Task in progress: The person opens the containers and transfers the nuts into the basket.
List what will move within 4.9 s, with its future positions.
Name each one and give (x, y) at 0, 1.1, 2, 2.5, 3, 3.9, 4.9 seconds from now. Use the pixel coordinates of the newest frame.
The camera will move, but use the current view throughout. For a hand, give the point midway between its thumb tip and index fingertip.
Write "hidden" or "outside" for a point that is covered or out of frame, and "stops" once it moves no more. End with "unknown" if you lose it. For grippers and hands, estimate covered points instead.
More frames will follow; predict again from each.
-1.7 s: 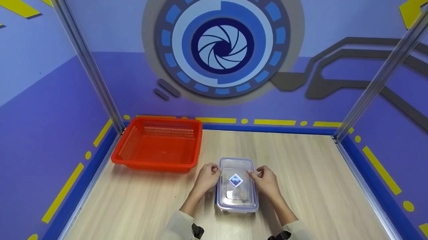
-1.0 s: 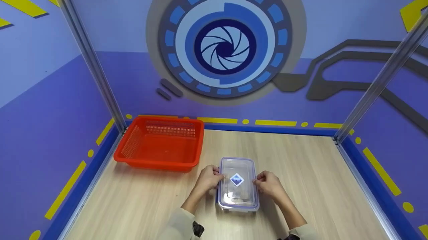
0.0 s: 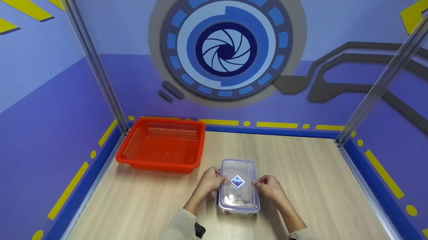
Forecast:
clear plastic lid with blue rim: (239, 184) (239, 184) (240, 177) (246, 168) (256, 156) (278, 149) (286, 170)
left hand: (225, 178) (224, 178) (226, 170) (231, 160) (241, 148) (256, 148) (268, 169)
right hand: (258, 185) (258, 186) (260, 180) (265, 169) (277, 159) (300, 153) (306, 171)

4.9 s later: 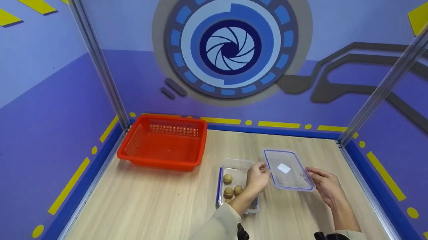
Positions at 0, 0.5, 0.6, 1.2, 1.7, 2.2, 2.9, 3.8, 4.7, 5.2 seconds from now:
clear plastic lid with blue rim: (288, 170) (294, 180) (295, 182) (293, 189) stops
left hand: (270, 169) (278, 179) (278, 182) (277, 191) (277, 191) (277, 190) (285, 190) (250, 172) (236, 171) (235, 175)
right hand: (308, 172) (312, 183) (313, 185) (314, 191) (313, 192) (313, 191) (313, 188) (283, 171) (261, 180) (257, 181)

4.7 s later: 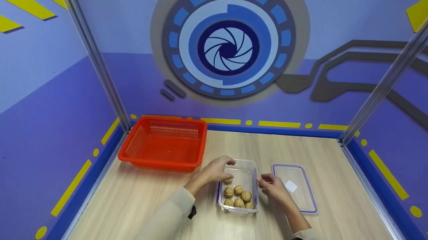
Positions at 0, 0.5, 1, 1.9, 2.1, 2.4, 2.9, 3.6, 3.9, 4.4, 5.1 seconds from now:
walnut: (228, 181) (228, 181) (229, 179) (230, 178) (230, 178) (230, 179) (230, 178) (231, 172) (230, 169) (218, 156) (197, 148)
left hand: (236, 172) (235, 175) (234, 178) (233, 178) (233, 179) (233, 179) (233, 178) (236, 174) (236, 170) (223, 158) (201, 149)

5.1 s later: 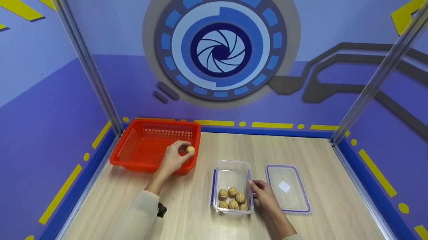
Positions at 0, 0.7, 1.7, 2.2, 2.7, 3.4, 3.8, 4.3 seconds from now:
walnut: (191, 150) (188, 154) (188, 155) hidden hidden hidden (186, 165) (186, 165)
left hand: (195, 151) (192, 155) (192, 157) (192, 157) (192, 156) (209, 152) (229, 168) (242, 184)

